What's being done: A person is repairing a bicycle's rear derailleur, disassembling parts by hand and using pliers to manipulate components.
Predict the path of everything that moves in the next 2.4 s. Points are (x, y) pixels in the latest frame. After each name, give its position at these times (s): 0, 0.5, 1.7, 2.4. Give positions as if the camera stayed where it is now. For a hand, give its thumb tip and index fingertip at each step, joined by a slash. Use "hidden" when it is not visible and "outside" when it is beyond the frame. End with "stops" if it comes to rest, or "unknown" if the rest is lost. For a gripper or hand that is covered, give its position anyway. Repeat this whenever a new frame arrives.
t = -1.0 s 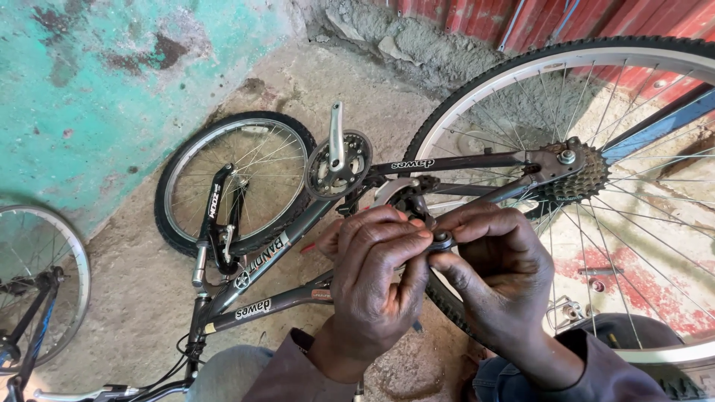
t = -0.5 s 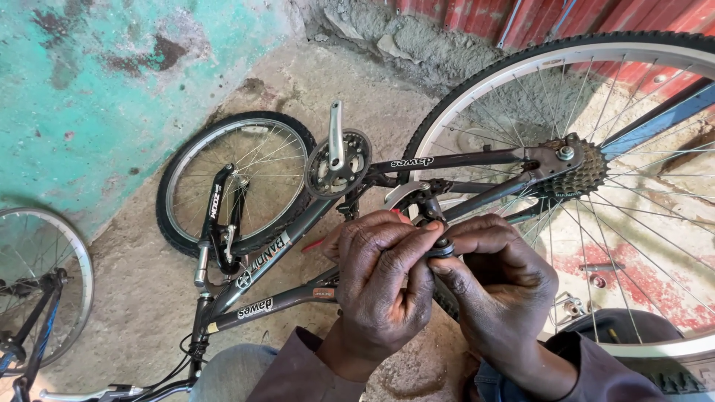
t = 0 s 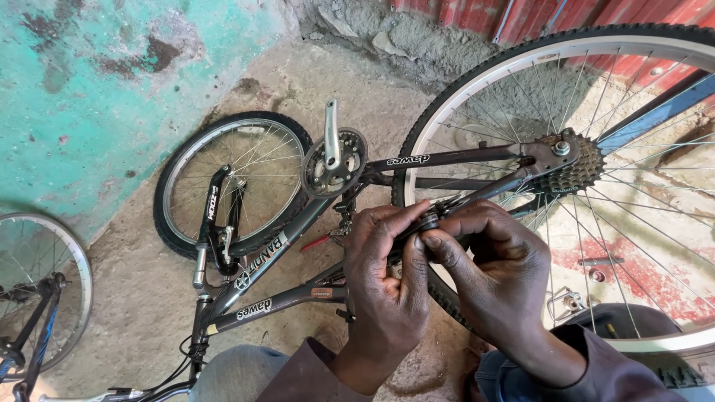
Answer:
black rear derailleur: (422, 223) (419, 220) (432, 235) (434, 234)
left hand: (421, 241)/(428, 204) (419, 236)/(411, 219) (432, 243)/(423, 234) (444, 249)/(433, 237)
right hand: (429, 244)/(440, 242) (423, 240)/(435, 231) (446, 252)/(449, 233) (450, 247)/(449, 229)

